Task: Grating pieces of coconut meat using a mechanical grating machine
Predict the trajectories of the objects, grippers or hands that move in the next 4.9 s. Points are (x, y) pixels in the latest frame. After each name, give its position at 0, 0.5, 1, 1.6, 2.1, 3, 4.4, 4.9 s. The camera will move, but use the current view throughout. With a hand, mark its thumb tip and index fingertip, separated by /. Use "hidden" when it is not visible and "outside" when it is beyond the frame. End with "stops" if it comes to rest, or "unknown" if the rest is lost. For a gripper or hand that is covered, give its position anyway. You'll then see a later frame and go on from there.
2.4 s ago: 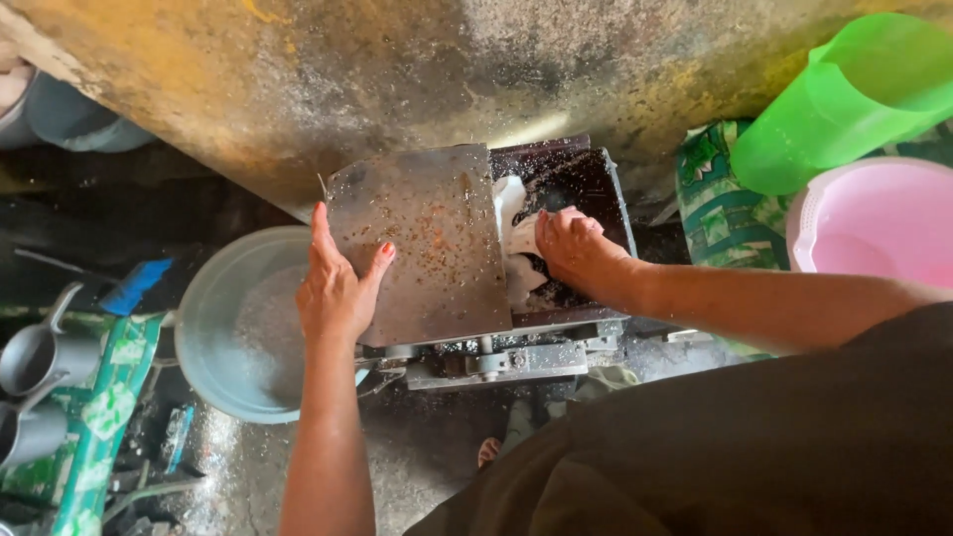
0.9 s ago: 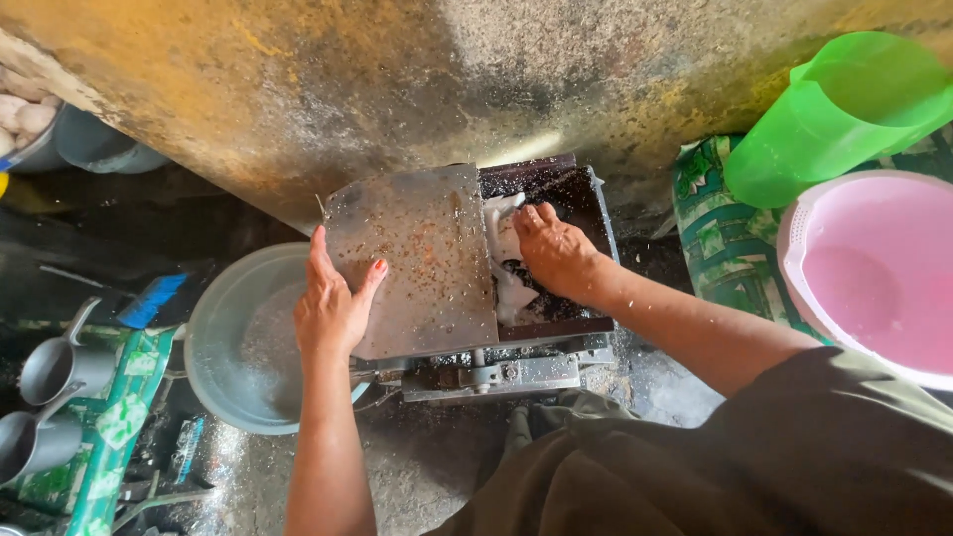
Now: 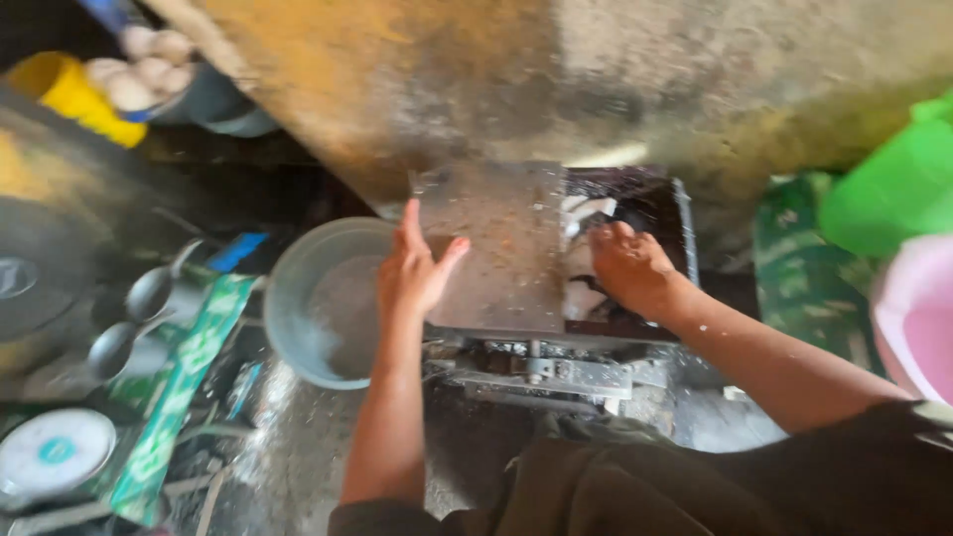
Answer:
right hand: (607, 249)/(604, 244) (610, 284)/(608, 250) (603, 277)/(605, 241) (611, 261)/(610, 244) (597, 275)/(598, 240) (588, 274)/(591, 253) (600, 277)/(597, 248) (604, 253)/(606, 237)

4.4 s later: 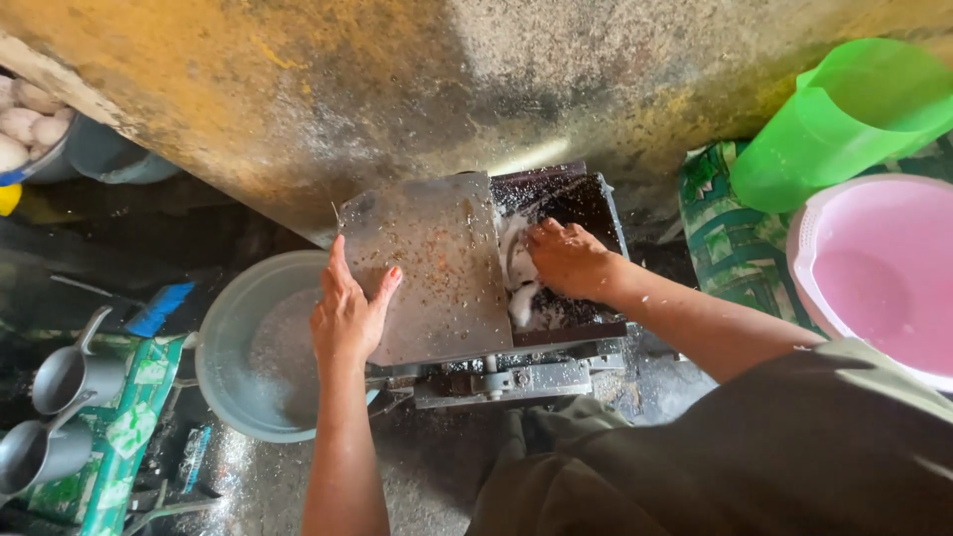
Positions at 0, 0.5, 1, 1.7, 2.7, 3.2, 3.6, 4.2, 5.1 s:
white coconut meat chunks: (518, 261) (524, 246) (513, 253) (511, 251) (514, 261) (521, 251) (516, 272) (520, 288) (525, 285)
right hand: (543, 277)/(536, 249) (542, 254)/(542, 237) (532, 241)/(530, 220) (523, 253)/(524, 223) (528, 267)/(525, 232) (543, 257)/(539, 220) (524, 247)/(528, 236) (538, 266)/(538, 263) (527, 266)/(526, 240)

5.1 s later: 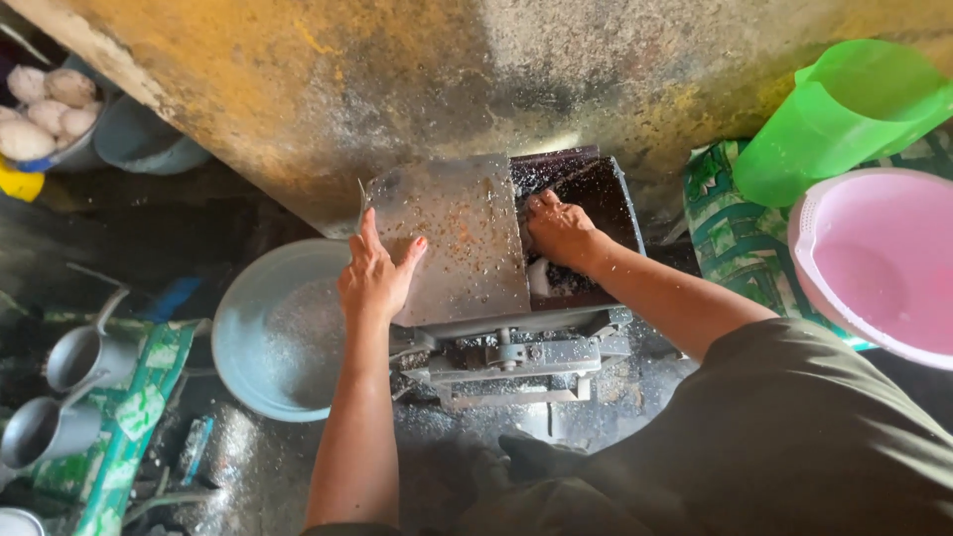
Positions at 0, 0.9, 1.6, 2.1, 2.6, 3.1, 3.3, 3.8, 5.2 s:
white coconut meat chunks: (536, 268) (541, 273) hidden hidden hidden hidden hidden hidden (519, 277)

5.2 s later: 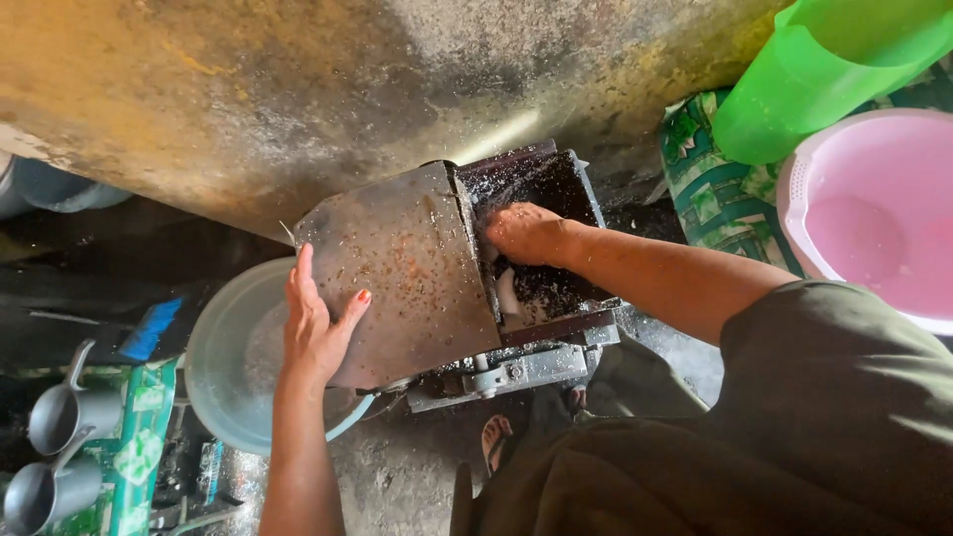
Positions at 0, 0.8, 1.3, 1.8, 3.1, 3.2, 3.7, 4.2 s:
white coconut meat chunks: (506, 283) (512, 305) (509, 297) (493, 244) hidden hidden hidden hidden
left hand: (369, 291)/(305, 245) (375, 292)/(305, 237) (375, 290)/(310, 241) (374, 292)/(314, 242) outside (259, 535)/(230, 534) (197, 517)/(170, 502) (81, 382)/(79, 359)
right hand: (494, 245)/(495, 240) (539, 305)/(510, 289) (533, 297)/(512, 289) (510, 281)/(511, 280) (330, 403)/(332, 387) (330, 403)/(332, 387) (182, 299)/(181, 300) (265, 291)/(281, 291)

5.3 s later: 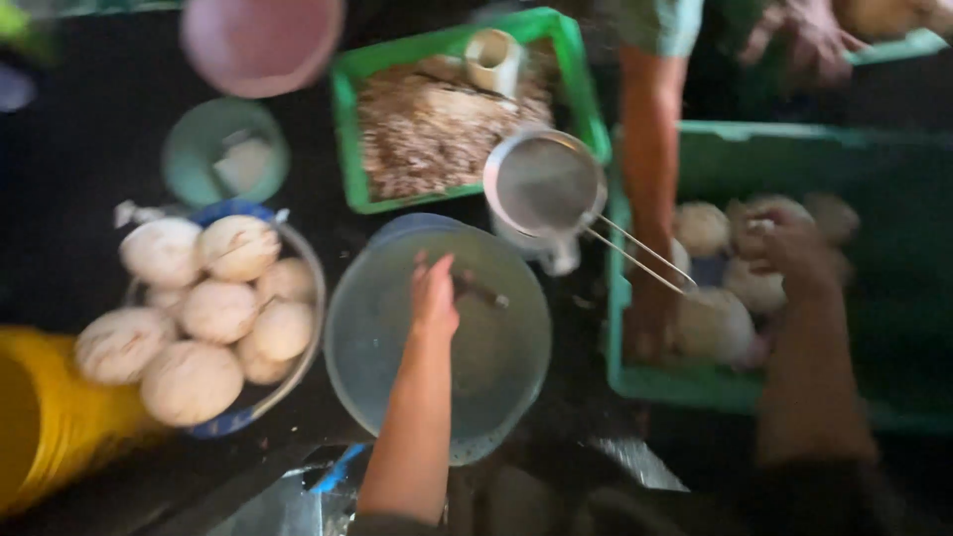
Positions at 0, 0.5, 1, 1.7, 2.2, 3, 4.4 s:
bowl-shaped coconut meat piece with brown patch: hidden hidden (615, 437) outside outside outside outside
left hand: (451, 255)/(435, 250) (458, 228)/(409, 235) (649, 502)/(622, 379) outside outside outside outside
right hand: (757, 242)/(746, 226) (739, 190)/(749, 175) (618, 449)/(640, 356) outside outside outside outside

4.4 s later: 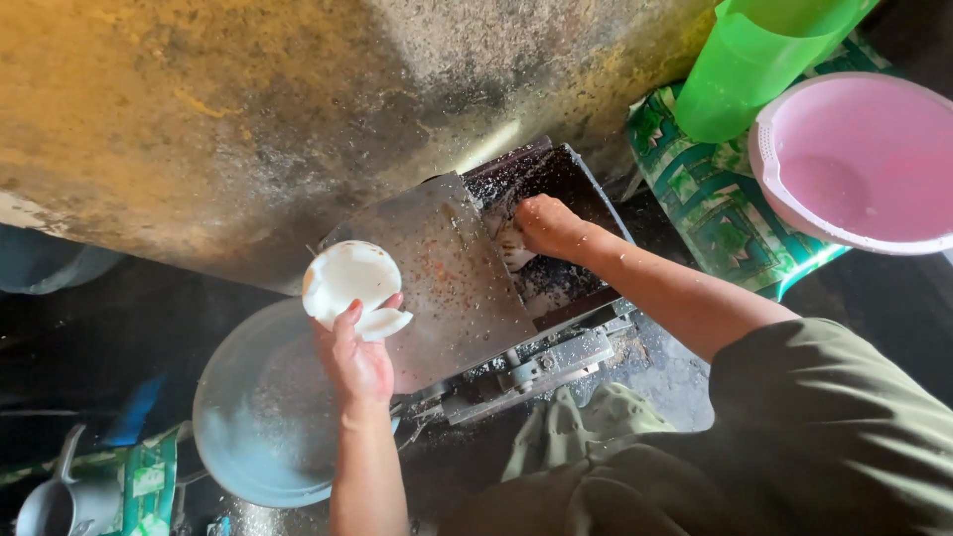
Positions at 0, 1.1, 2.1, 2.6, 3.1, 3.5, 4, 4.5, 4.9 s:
bowl-shaped coconut meat piece with brown patch: (353, 286) (406, 272) (375, 296) (376, 295) (378, 298) (378, 297) (378, 297) (376, 295) (386, 294)
broken white coconut meat piece: hidden hidden (515, 245) (510, 257) (505, 256) (515, 259) (512, 271) (511, 271) (529, 261)
left hand: (354, 298)/(320, 273) (385, 288)/(364, 268) (382, 295)/(367, 265) (382, 293)/(367, 266) (387, 295)/(369, 270) (385, 293)/(367, 268) (383, 291)/(367, 267) (384, 290)/(365, 264) (394, 292)/(367, 267)
right hand: (521, 233)/(529, 231) (456, 281)/(423, 208) (538, 245)/(505, 221) (521, 236)/(514, 233) (506, 240)/(504, 236) (527, 267)/(513, 231) (522, 282)/(516, 247) (522, 288)/(521, 263) (539, 265)/(531, 245)

